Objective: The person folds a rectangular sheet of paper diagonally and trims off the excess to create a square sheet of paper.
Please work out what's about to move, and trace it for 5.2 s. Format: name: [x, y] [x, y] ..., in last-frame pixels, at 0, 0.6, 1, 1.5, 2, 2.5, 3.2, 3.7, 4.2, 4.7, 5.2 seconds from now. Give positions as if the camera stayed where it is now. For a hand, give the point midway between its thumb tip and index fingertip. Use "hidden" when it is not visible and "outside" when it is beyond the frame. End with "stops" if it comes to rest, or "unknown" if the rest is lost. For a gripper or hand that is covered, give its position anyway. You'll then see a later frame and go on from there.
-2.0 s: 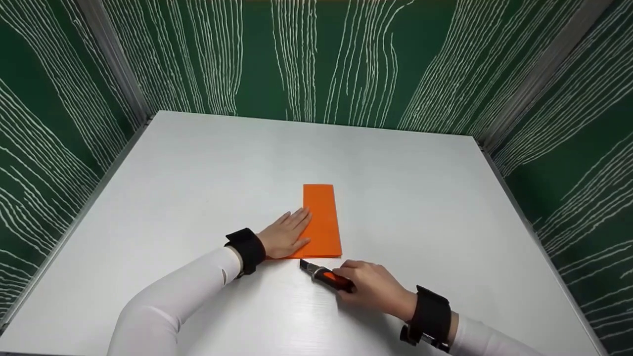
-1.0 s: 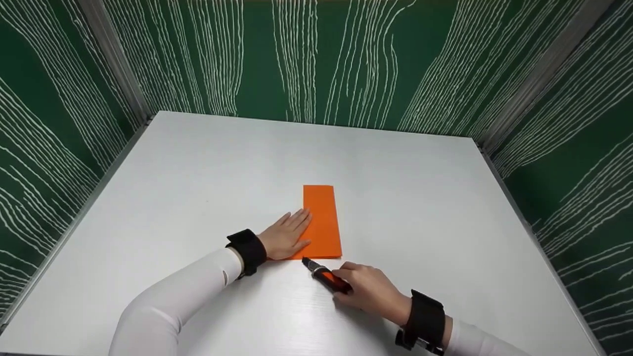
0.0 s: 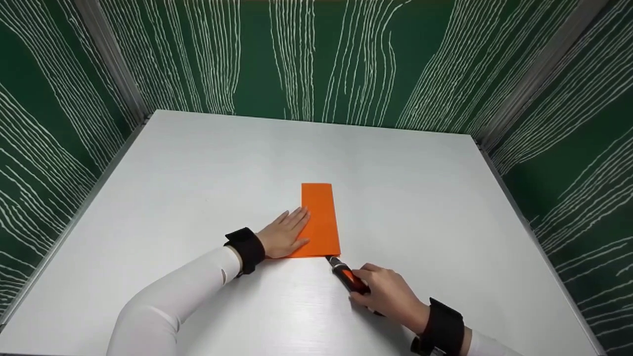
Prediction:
black and orange utility knife: [352, 281] [353, 280] [358, 282] [359, 283] [358, 283] [358, 283] [357, 281] [357, 283] [357, 281] [361, 279] [365, 274]
right hand: [364, 283] [365, 283] [371, 287] [371, 288] [369, 287] [368, 287] [369, 283] [368, 282] [369, 281] [373, 280] [376, 273]

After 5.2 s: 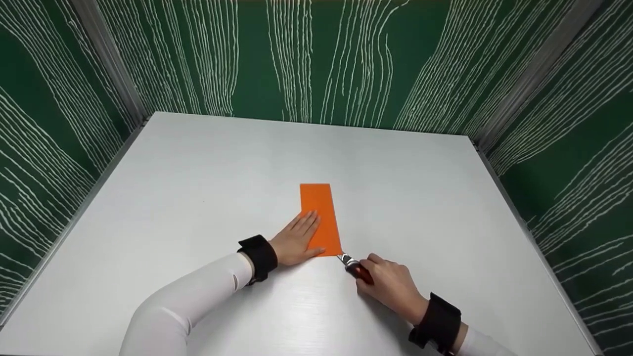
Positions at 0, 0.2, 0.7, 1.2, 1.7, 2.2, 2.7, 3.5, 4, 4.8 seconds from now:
black and orange utility knife: [363, 275] [363, 272] [364, 265] [363, 260] [361, 251] [359, 245] [358, 235] [358, 235] [357, 246] [357, 246]
large orange paper sheet: [318, 228] [318, 228] [318, 228] [318, 228] [318, 228] [318, 228] [317, 228] [317, 232] [314, 242] [312, 245]
right hand: [374, 273] [374, 271] [374, 264] [373, 259] [372, 251] [369, 244] [368, 236] [368, 235] [368, 247] [367, 246]

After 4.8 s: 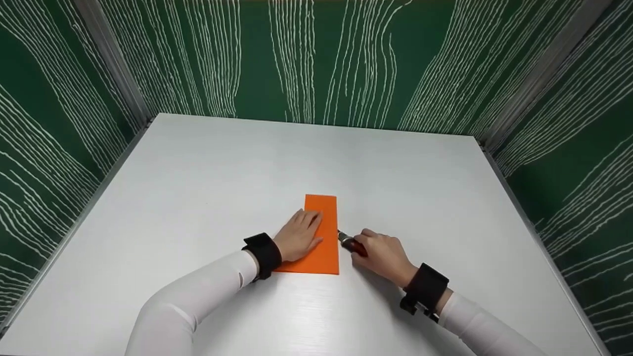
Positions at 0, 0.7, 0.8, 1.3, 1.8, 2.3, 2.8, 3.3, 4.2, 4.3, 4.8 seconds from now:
black and orange utility knife: [359, 249] [359, 249] [359, 249] [357, 247] [356, 243] [356, 237] [354, 230] [353, 224] [351, 214] stops
right hand: [370, 249] [370, 250] [370, 249] [367, 247] [365, 244] [366, 238] [365, 231] [364, 226] [363, 217] stops

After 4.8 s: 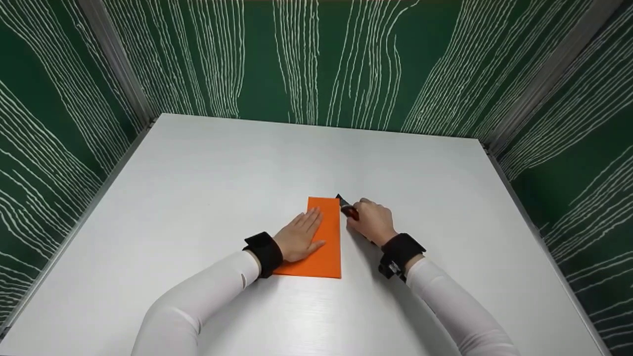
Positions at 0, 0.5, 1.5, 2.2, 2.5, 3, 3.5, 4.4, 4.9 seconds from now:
black and orange utility knife: [354, 215] [362, 214] [441, 221] [439, 221] [444, 229] stops
narrow orange paper strip: [325, 235] [325, 235] [325, 235] [325, 235] [325, 235] [325, 235] [324, 236] [324, 235] [351, 232]
right hand: [366, 217] [375, 219] [451, 222] [446, 212] [400, 207] [340, 246] stops

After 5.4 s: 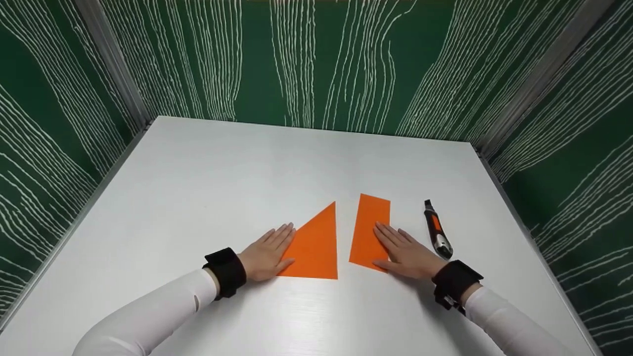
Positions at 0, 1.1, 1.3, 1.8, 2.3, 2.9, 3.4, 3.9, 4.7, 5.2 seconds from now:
large orange paper sheet: [310, 252] [310, 252] [310, 252] [310, 252] [308, 252] [307, 251] [307, 250] [314, 245] [318, 246] [322, 241]
left hand: [307, 244] [307, 244] [307, 244] [307, 244] [310, 235] [309, 235] [306, 237] [315, 232] stops
right hand: [386, 243] [385, 242] [365, 243] [333, 248] unknown

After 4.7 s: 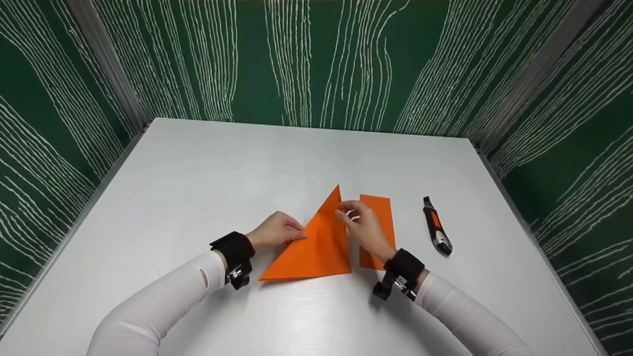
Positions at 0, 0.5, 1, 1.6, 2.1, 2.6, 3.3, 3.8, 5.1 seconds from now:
large orange paper sheet: [318, 245] [321, 240] [323, 233] [318, 234] [313, 237] [311, 233] [310, 231] stops
left hand: [319, 234] [317, 235] [309, 233] [310, 226] [303, 229] [300, 230] [300, 227] [299, 224] [293, 228]
right hand: [349, 210] [359, 201] [367, 197] [369, 202] [363, 209] [361, 207] [336, 224] [336, 221] unknown

